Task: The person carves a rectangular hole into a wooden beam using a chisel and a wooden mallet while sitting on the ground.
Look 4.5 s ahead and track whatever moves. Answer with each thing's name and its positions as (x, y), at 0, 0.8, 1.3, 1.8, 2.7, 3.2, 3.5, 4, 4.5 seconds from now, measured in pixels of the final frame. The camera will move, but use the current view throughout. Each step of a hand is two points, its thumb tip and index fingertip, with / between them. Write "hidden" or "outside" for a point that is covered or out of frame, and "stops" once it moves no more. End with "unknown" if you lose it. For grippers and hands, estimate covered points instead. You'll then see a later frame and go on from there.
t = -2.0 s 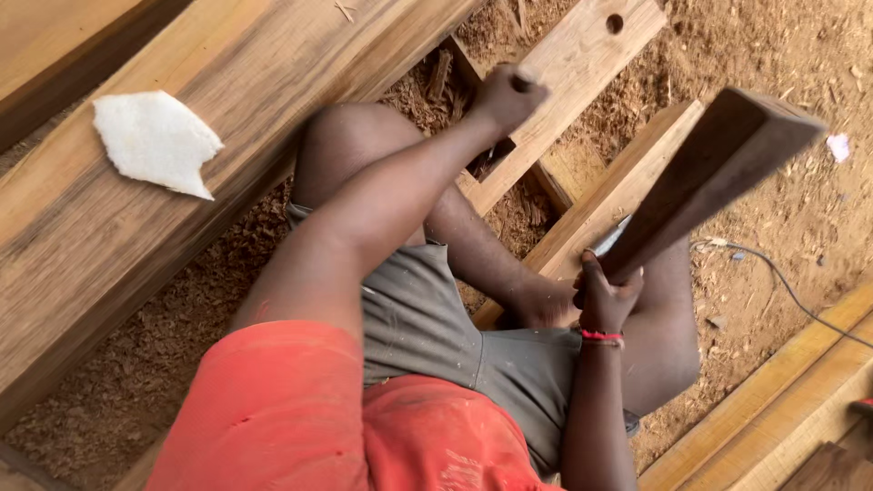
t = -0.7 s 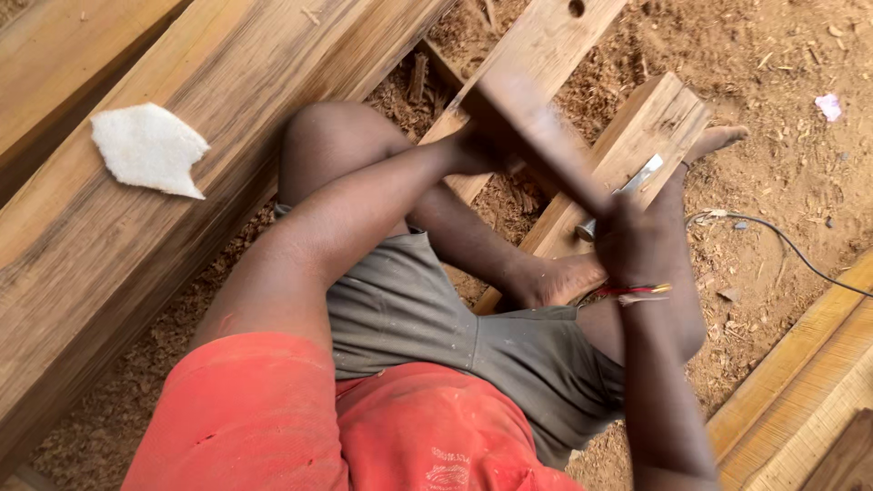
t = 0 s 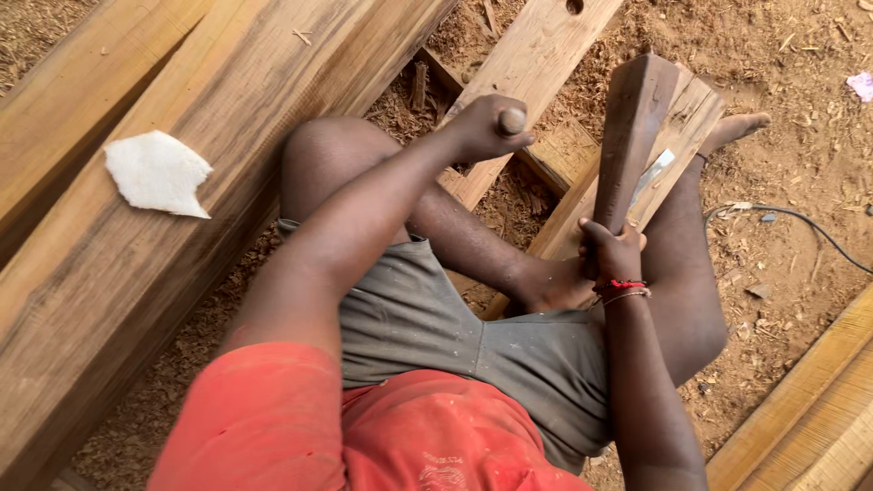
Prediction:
dark wooden mallet: (628, 143) (589, 165) (601, 151) (589, 140) (587, 109) (584, 113) (584, 125) (589, 148) (573, 216)
wide chisel with wooden handle: (507, 124) (513, 95) hidden hidden (506, 66) (501, 60) (497, 74) (502, 139) hidden
left hand: (530, 136)/(512, 133) (539, 116)/(536, 72) (513, 96)/(505, 90) (515, 81)/(513, 74) (534, 73)/(509, 54) (533, 66)/(511, 52) (528, 82)/(515, 71) (507, 159)/(510, 144) (512, 160)/(494, 164)
right hand: (583, 221)/(593, 226) (561, 230)/(574, 233) (570, 222)/(586, 225) (567, 219)/(581, 220) (569, 204)/(578, 205) (563, 212)/(578, 206) (561, 221)/(578, 213) (565, 225)/(585, 226) (554, 240)/(581, 246)

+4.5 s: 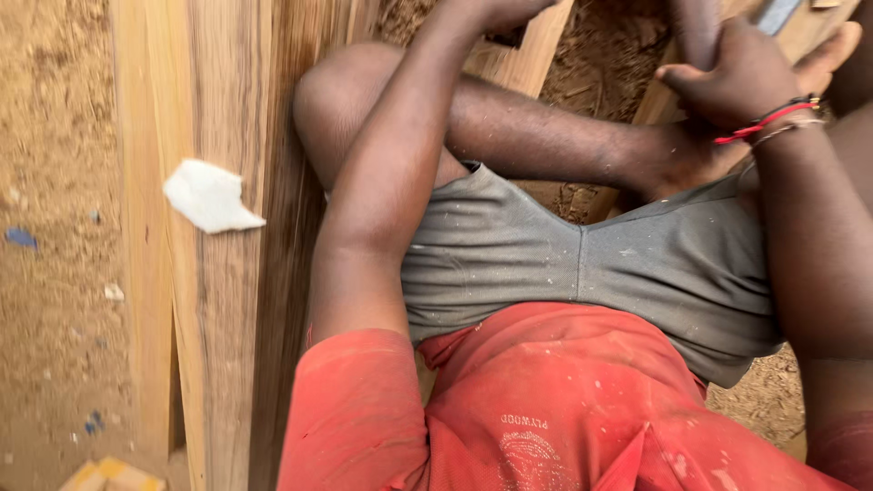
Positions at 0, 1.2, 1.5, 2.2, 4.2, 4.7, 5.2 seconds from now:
dark wooden mallet: (696, 30) outside outside outside stops
left hand: outside/(548, 0) outside outside outside outside unknown
right hand: (671, 75)/(723, 64) (667, 61)/(719, 42) (669, 62)/(714, 48) (570, 65)/(557, 24) outside outside outside

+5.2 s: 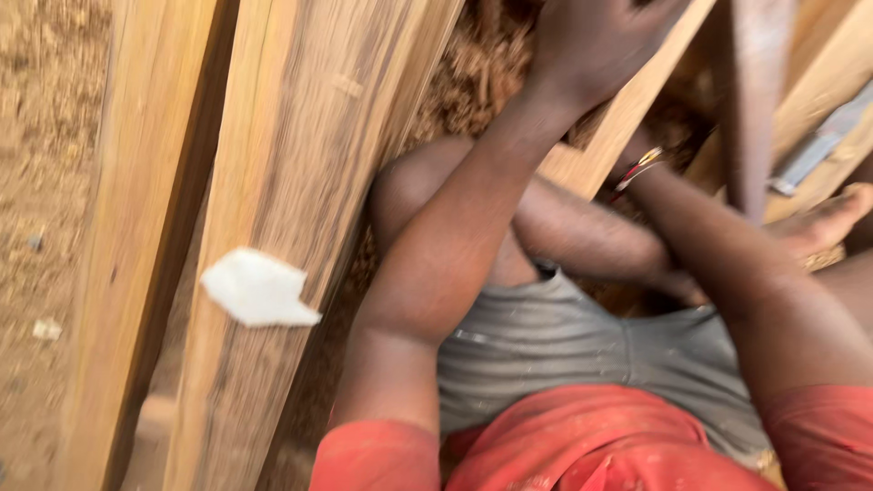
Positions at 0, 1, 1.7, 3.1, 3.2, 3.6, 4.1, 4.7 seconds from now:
dark wooden mallet: (753, 95) (753, 95) (753, 95) (762, 86) (754, 77) outside outside outside
wide chisel with wooden handle: hidden outside (617, 5) (718, 83) (726, 89) (693, 61) (709, 87) (689, 122)
left hand: outside outside (664, 29)/outside unknown
right hand: (619, 83)/(593, 75) (590, 198)/(595, 173) (698, 214)/(708, 187) (689, 189)/(771, 123) (698, 183)/(767, 108) outside (817, 127)/outside (828, 133)/outside

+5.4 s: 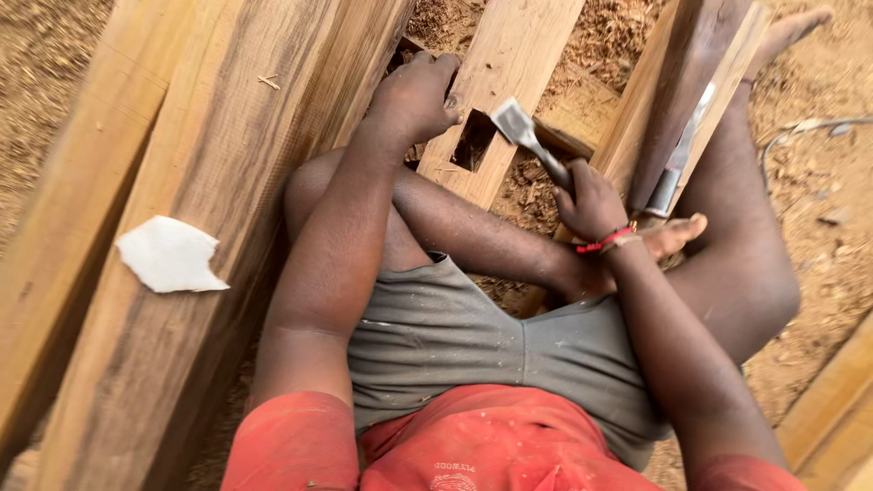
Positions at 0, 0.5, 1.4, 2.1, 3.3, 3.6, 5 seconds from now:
wide chisel with wooden handle: (537, 150) (516, 133) (531, 146) (503, 134) (506, 141) (511, 143) (489, 97)
left hand: (462, 125)/(455, 69) (467, 100)/(462, 70) (445, 95)/(446, 48) (446, 93)/(445, 88) (443, 102)/(442, 99) (455, 95)/(453, 87) (504, 109)/(498, 90)
right hand: (555, 187)/(565, 161) (541, 171)/(537, 131) (545, 176)/(540, 136) (523, 173)/(524, 134) (520, 173)/(526, 138) (524, 177)/(527, 137) (622, 185)/(671, 144)

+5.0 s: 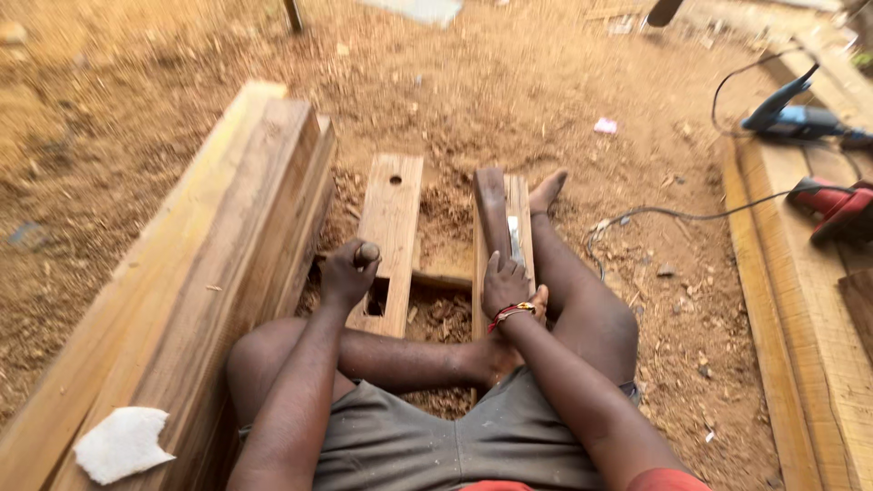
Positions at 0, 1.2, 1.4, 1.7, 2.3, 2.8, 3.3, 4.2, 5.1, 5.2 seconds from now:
dark wooden mallet: (492, 218) (404, 237) (390, 218) (452, 191) (426, 246) (444, 253) (443, 255) (445, 274) (414, 236) (436, 227)
wide chisel with wooden handle: (366, 255) (306, 281) (309, 276) (329, 263) (354, 228) (340, 229) (339, 239) (364, 257) (368, 258) (374, 243)
left hand: (379, 259)/(370, 249) (334, 269)/(310, 259) (338, 269)/(319, 268) (356, 256)/(345, 257) (377, 226)/(368, 233) (360, 219)/(353, 227) (358, 224)/(350, 234) (387, 252)/(380, 256) (390, 249)/(384, 245) (392, 244)/(382, 245)
right hand: (489, 286)/(500, 248) (428, 273)/(406, 282) (426, 284)/(396, 278) (448, 314)/(441, 284) (434, 311)/(446, 312) (446, 305)/(454, 306) (446, 298)/(451, 299) (443, 311)/(453, 312) (473, 270)/(486, 265) (466, 265)/(481, 258)

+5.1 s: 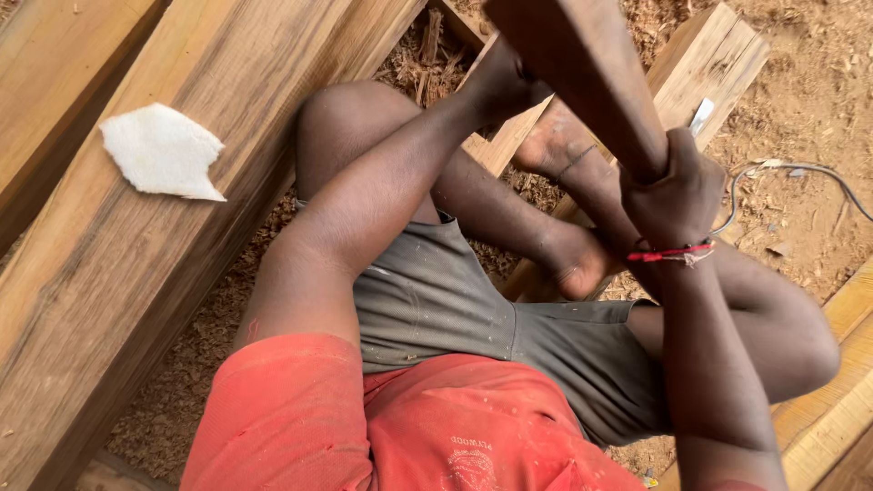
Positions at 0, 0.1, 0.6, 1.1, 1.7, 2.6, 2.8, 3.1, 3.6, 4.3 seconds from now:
dark wooden mallet: (593, 68) (648, 82) hidden hidden (708, 58) (853, 99) (607, 74) (832, 144) (840, 114) hidden
wide chisel with wooden handle: (525, 68) (546, 50) (540, 70) (540, 65) (551, 47) (548, 49) (538, 60) (548, 23) (550, 52) (550, 48)
left hand: (562, 72)/(560, 62) (568, 66)/(555, 60) (581, 83)/(571, 65) (587, 60)/(566, 64) (575, 64)/(564, 69) (573, 68)/(561, 57) (572, 71)/(575, 62) (578, 40)/(567, 26) (571, 69)/(553, 71) (578, 61)/(566, 55)
right hand: (638, 164)/(661, 170) (652, 165)/(681, 170) (578, 61)/(537, 65) (553, 67)/(526, 73) (686, 105)/(735, 92) (754, 81)/(773, 84) (646, 149)/(664, 148) (758, 141)/(792, 151) (748, 87)/(774, 99) (615, 30)/(530, 25)

